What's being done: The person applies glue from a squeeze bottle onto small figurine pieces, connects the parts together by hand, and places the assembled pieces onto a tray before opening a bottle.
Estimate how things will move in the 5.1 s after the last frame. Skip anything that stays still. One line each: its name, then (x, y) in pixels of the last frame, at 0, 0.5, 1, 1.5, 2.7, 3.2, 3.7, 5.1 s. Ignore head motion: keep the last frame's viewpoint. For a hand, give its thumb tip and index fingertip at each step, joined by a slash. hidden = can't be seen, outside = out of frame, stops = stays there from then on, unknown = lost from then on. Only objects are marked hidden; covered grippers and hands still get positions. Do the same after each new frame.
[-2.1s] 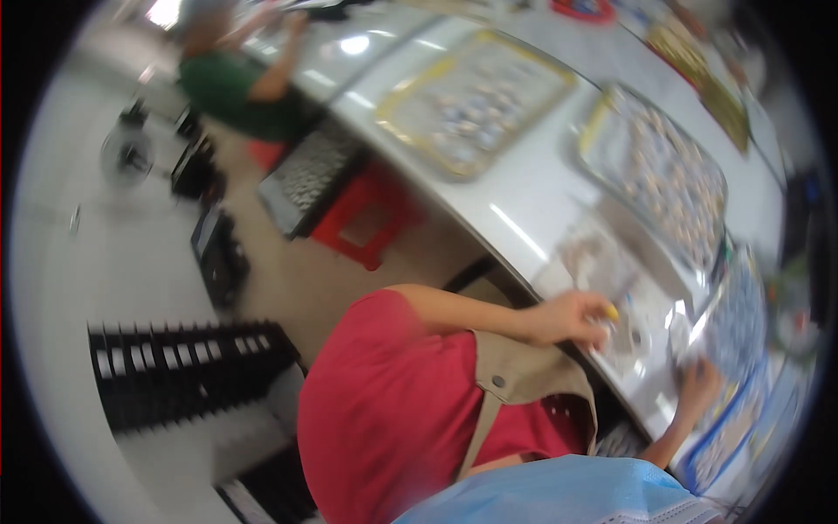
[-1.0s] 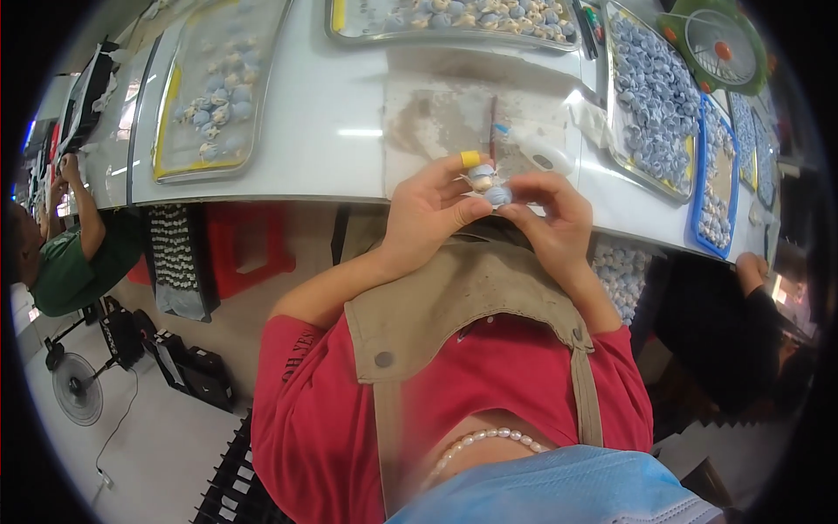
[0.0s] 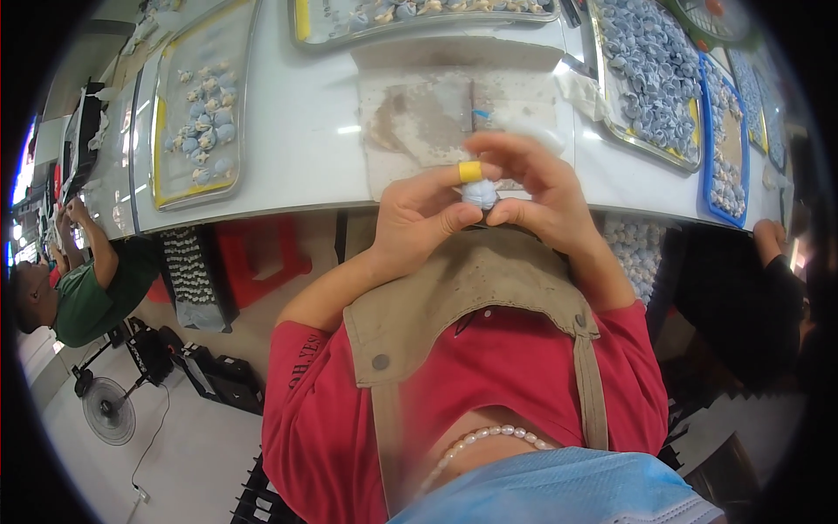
translucent glue squeeze bottle with blue tip: (526, 134) (526, 134) (526, 134) (526, 134) (568, 188) (554, 193) (556, 189) (516, 107)
small cream and blue figurine head: hidden hidden hidden hidden (454, 180) (455, 177) (455, 176) (483, 191)
left hand: (475, 209)/(487, 173) (479, 221)/(490, 193) (260, 51)/(244, 38) (360, 15)/(365, 1) (463, 191)/(458, 147) (462, 192)/(462, 159) (460, 189)/(462, 157) (477, 197)/(492, 171)
right hand: (491, 192)/(491, 140) (488, 220)/(472, 175) (500, 154)/(499, 115) (560, 139)/(557, 123) (561, 194)/(578, 170) (532, 198)/(561, 179) (538, 191)/(565, 178) (640, 99)/(638, 86)

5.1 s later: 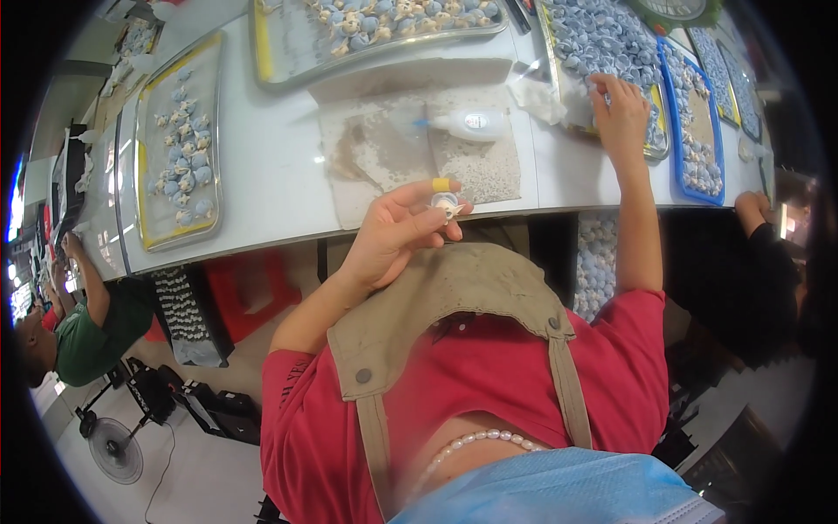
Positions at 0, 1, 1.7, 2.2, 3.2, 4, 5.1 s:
translucent glue squeeze bottle with blue tip: (471, 124) (471, 124) (471, 124) (471, 124) (471, 124) (507, 197) (495, 196)
small cream and blue figurine head: (446, 206) (427, 193) (449, 218) (436, 203) hidden hidden hidden
small blue figurine hair piece: hidden (430, 196) (451, 225) (438, 208) hidden hidden hidden
left hand: (440, 211)/(454, 185) (429, 207)/(432, 173) (449, 240)/(459, 205) (441, 222)/(448, 194) (296, 2)/outside (421, 208)/(419, 179) (417, 208)/(417, 179)
right hand: (598, 94)/(594, 81) (449, 209)/(446, 195) (458, 235)/(442, 191) (447, 223)/(434, 183) (521, 125)/(525, 105) (506, 196)/(529, 177) (488, 196)/(513, 178)

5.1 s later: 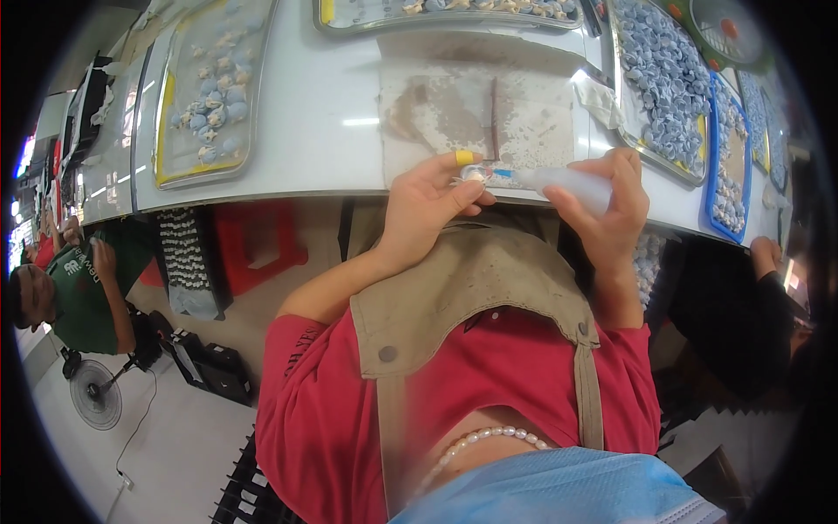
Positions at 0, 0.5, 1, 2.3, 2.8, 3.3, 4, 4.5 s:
translucent glue squeeze bottle with blue tip: (571, 187) (541, 122) (540, 115) stops
small cream and blue figurine head: (474, 174) (463, 177) (495, 174) (497, 176) (499, 164) (496, 164) (510, 189) (513, 202)
small blue figurine hair piece: hidden hidden hidden (652, 89) (616, 101) (500, 169) (514, 197) (514, 207)
left hand: (476, 185)/(478, 156) (459, 188)/(466, 149) (495, 186)/(503, 154) (496, 186)/(501, 157) (500, 176)/(502, 144) (500, 180)/(499, 140) (513, 213)/(522, 175) (518, 218)/(528, 191)
right hand: (552, 186)/(580, 174) (549, 126)/(558, 118) (641, 84)/(649, 77) (652, 92)/(650, 78) (618, 117)/(625, 94) (515, 183)/(519, 168) (520, 209)/(504, 157) (524, 213)/(508, 176)

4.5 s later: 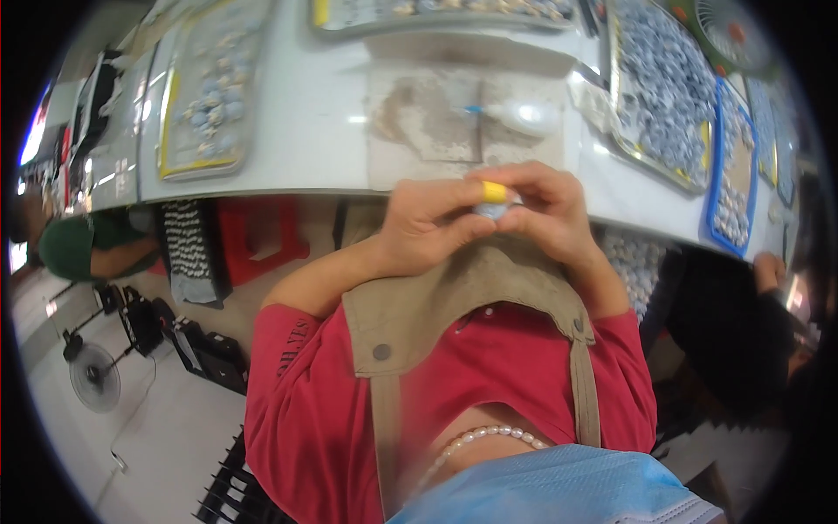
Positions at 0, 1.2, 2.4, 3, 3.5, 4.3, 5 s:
translucent glue squeeze bottle with blue tip: (524, 117) (524, 117) (553, 195) (551, 192) (555, 191) (523, 102) (523, 102)
small cream and blue figurine head: hidden hidden (455, 170) (454, 170) (454, 169) (475, 180) (467, 169)
left hand: (494, 224)/(506, 196) outside (463, 188)/(463, 153) (462, 188)/(463, 155) (459, 181)/(462, 154) (472, 193)/(484, 162) (476, 188)/(479, 153)
right hand: (503, 218)/(488, 180) (571, 140)/(573, 122) (544, 198)/(570, 185) (538, 194)/(567, 183) (542, 187)/(568, 176) (643, 109)/(644, 101) (489, 193)/(488, 177)

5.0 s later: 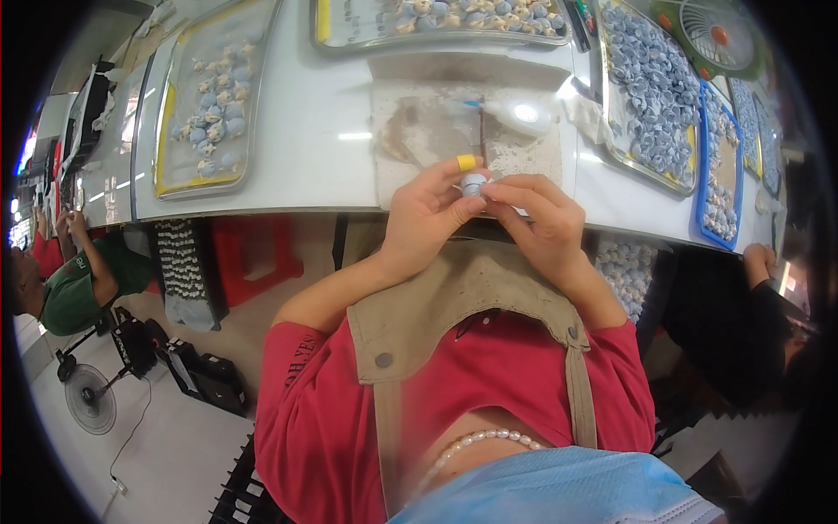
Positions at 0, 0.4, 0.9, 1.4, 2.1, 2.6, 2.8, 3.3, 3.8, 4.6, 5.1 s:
translucent glue squeeze bottle with blue tip: (521, 114) (521, 114) (521, 114) (521, 114) (521, 114) (521, 114) (521, 114) (533, 122) (538, 187) (530, 181) (535, 128)
small cream and blue figurine head: (471, 182) (461, 187) (491, 210) (496, 227) hidden hidden hidden hidden hidden hidden hidden
small blue figurine hair piece: (475, 186) (464, 191) (492, 216) (496, 231) hidden hidden hidden hidden hidden hidden hidden
small cream and blue figurine head: hidden hidden hidden hidden hidden hidden hidden (420, 164) (440, 181) (435, 181) (433, 179)
left hand: (481, 200)/(482, 165) (465, 206)/(472, 174) (492, 234)/(505, 196) (498, 243)/(508, 216) (262, 27)/(248, 19) outside outside (421, 161)/(429, 143) (446, 196)/(442, 164) (442, 194)/(438, 165) (438, 193)/(435, 162)
right hand: (493, 204)/(493, 189) (490, 202)/(486, 193) (497, 228)/(486, 176) (503, 238)/(491, 199) (516, 145)/(525, 98) (555, 145)/(551, 128) (545, 121)/(551, 95) (524, 134)/(537, 117) (529, 191)/(551, 171) (516, 184)/(539, 167) (528, 120)/(537, 115)

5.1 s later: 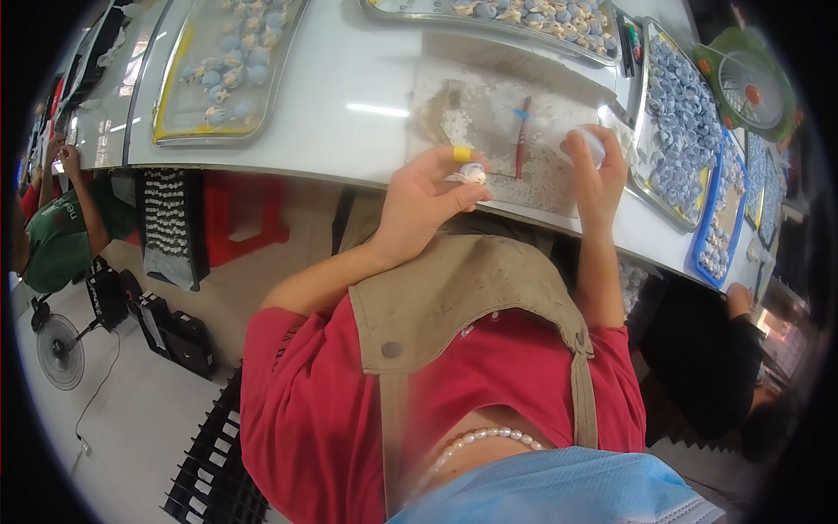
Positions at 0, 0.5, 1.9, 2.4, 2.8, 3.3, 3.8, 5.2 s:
translucent glue squeeze bottle with blue tip: (577, 144) (581, 180) (578, 137) stops
small cream and blue figurine head: (473, 174) (472, 172) (504, 201) (514, 195) (507, 194) (497, 199) (519, 215) (527, 228)
small blue figurine hair piece: hidden hidden (644, 165) (619, 170) (514, 195) (501, 202) (521, 222) (526, 233)
left hand: (476, 189)/(476, 157) (478, 187)/(477, 156) (503, 206)/(508, 181) (517, 208)/(518, 177) (509, 208)/(512, 176) (500, 211)/(508, 185) (519, 234)/(530, 205) (524, 244)/(536, 219)
right hand: (571, 135)/(578, 131) (572, 178)/(586, 164) (639, 181)/(646, 167) (625, 181)/(626, 165) (522, 213)/(535, 199) (517, 217)/(522, 210) (523, 237)/(519, 189) (526, 241)/(526, 201)

